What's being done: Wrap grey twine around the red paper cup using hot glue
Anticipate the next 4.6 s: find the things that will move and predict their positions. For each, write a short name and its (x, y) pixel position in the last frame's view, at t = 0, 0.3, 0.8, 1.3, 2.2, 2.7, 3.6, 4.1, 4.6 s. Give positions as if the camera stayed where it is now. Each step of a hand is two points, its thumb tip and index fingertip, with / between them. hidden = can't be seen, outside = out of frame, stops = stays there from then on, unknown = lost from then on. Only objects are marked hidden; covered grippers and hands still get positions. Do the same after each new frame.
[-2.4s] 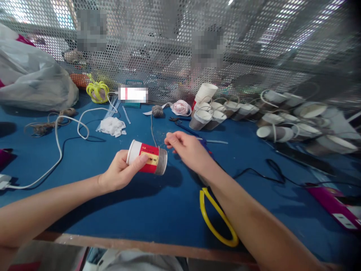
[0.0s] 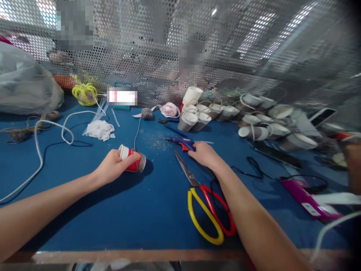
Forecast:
blue hot glue gun: (184, 143) (193, 134) (175, 157) (173, 160) (173, 165) (172, 168) (171, 167) (172, 165) (173, 163)
left hand: (140, 154)/(133, 167) (139, 156)/(134, 168) (139, 154)/(135, 166) (139, 152)/(134, 164) (138, 152)/(138, 161) (138, 150)/(136, 163) (139, 152)/(141, 161) stops
right hand: (189, 152)/(192, 153) (186, 142)/(186, 144) (167, 166)/(177, 176) (165, 170)/(173, 180) (168, 170)/(168, 173) (168, 174)/(167, 175) (169, 175)/(165, 178) unknown

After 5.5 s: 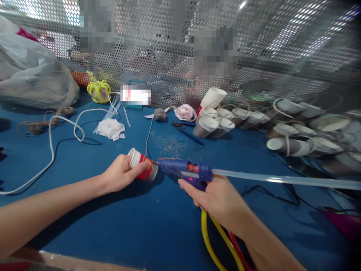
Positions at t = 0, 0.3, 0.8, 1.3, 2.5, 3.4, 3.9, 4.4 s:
red paper cup: (143, 165) (142, 165) (143, 164) (144, 165) (147, 171) (149, 177) (149, 181) (148, 183)
blue hot glue gun: (189, 170) (189, 172) (189, 174) (190, 168) (205, 154) stops
grey twine: (149, 134) (149, 134) (149, 134) (149, 134) (160, 136) (169, 142) (164, 142) (160, 145)
left hand: (148, 164)/(142, 175) (149, 163)/(146, 173) (148, 160)/(145, 172) (148, 164)/(140, 177) (151, 173)/(140, 184) (157, 174)/(147, 185) (152, 181)/(137, 196) (150, 186)/(132, 199)
right hand: (180, 177)/(191, 192) (179, 179)/(191, 198) (180, 184)/(192, 200) (179, 178)/(191, 189) (148, 148)/(150, 152) (171, 135)/(171, 144) (164, 143)/(167, 152) (158, 151)/(161, 160)

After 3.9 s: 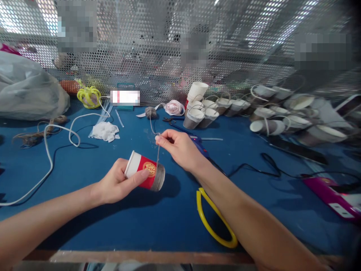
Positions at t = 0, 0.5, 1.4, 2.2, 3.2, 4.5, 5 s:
red paper cup: (145, 172) (145, 173) (138, 156) (147, 151) (144, 153) (145, 151) (138, 151)
grey twine: (156, 137) (153, 140) (147, 133) (149, 130) stops
left hand: (148, 172)/(136, 186) (146, 176)/(131, 190) (137, 141)/(143, 147) (147, 133)/(153, 145) (151, 148)/(151, 151) (150, 144)/(145, 153) (142, 144)/(141, 153)
right hand: (155, 137)/(159, 145) (151, 146)/(155, 154) (147, 158)/(151, 155) (159, 144)/(161, 153) (158, 153)/(163, 160) (175, 125)/(174, 131) (198, 151)/(202, 151)

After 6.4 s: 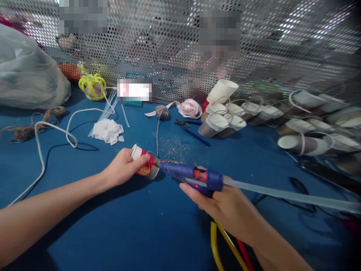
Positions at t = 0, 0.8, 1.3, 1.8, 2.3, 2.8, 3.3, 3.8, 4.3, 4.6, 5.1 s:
blue hot glue gun: (195, 178) (195, 181) (197, 173) (198, 172) (197, 170) (195, 176) (190, 186) (196, 171) (192, 166) (211, 150) (205, 149)
left hand: (151, 156)/(146, 167) (151, 156)/(146, 168) (150, 160)/(145, 172) (150, 163)/(142, 174) (150, 163)/(142, 175) (150, 158)/(148, 167) (151, 155)/(151, 166) (150, 160)/(145, 169) (150, 161)/(142, 172) (148, 156)/(143, 166) (145, 152)/(138, 164)
right hand: (182, 188)/(191, 203) (183, 188)/(189, 193) (186, 185)/(210, 208) (185, 180)/(210, 203) (184, 176)/(205, 196) (185, 185)/(190, 193) (181, 192)/(187, 198) (186, 181)/(208, 205) (179, 173)/(192, 189) (198, 156)/(204, 160) (205, 148)/(209, 161)

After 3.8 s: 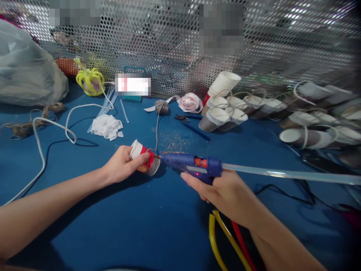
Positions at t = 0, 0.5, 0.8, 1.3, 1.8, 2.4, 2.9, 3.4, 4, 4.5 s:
red paper cup: (145, 158) (145, 159) (143, 154) (140, 151) (149, 165) (150, 166) (152, 170) (151, 172) (150, 171) (149, 168)
blue hot glue gun: (195, 165) (191, 160) (211, 143) (205, 143) (211, 150) stops
grey twine: (157, 131) (157, 131) (157, 131) (157, 131) (158, 136) (176, 138) (175, 139) (170, 138) (165, 136) (162, 135)
left hand: (149, 155)/(145, 163) (149, 156)/(141, 167) (147, 151)/(142, 161) (144, 147)/(137, 158) (151, 170)/(140, 182) (155, 158)/(149, 169) (156, 168)/(152, 178) (154, 173)/(142, 187) (152, 173)/(142, 189) (150, 164)/(146, 179)
right hand: (185, 174)/(207, 198) (178, 167)/(191, 183) (197, 150)/(204, 154) (205, 142)/(209, 155) (166, 133)/(152, 154) (175, 137)/(174, 143) (174, 136)/(174, 142) (167, 140)/(168, 148) (160, 145)/(164, 154) (156, 146)/(162, 156)

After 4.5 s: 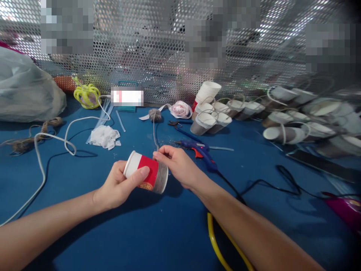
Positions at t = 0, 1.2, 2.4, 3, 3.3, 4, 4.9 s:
red paper cup: (146, 172) (140, 157) (141, 160) (142, 165) stops
blue hot glue gun: (200, 151) (200, 151) hidden hidden (200, 151) (199, 159) (188, 179)
grey twine: (156, 142) (147, 136) stops
left hand: (147, 168)/(144, 183) (143, 148)/(150, 153) (145, 150)/(144, 156) (147, 156)/(140, 166) (146, 155)/(139, 165) (146, 156)/(138, 169) (146, 155)/(143, 168)
right hand: (152, 152)/(158, 161) (151, 160)/(157, 159) (165, 147)/(163, 151) (172, 140)/(165, 145) (206, 155)/(212, 159) (185, 170)/(184, 167) (178, 187)/(183, 187)

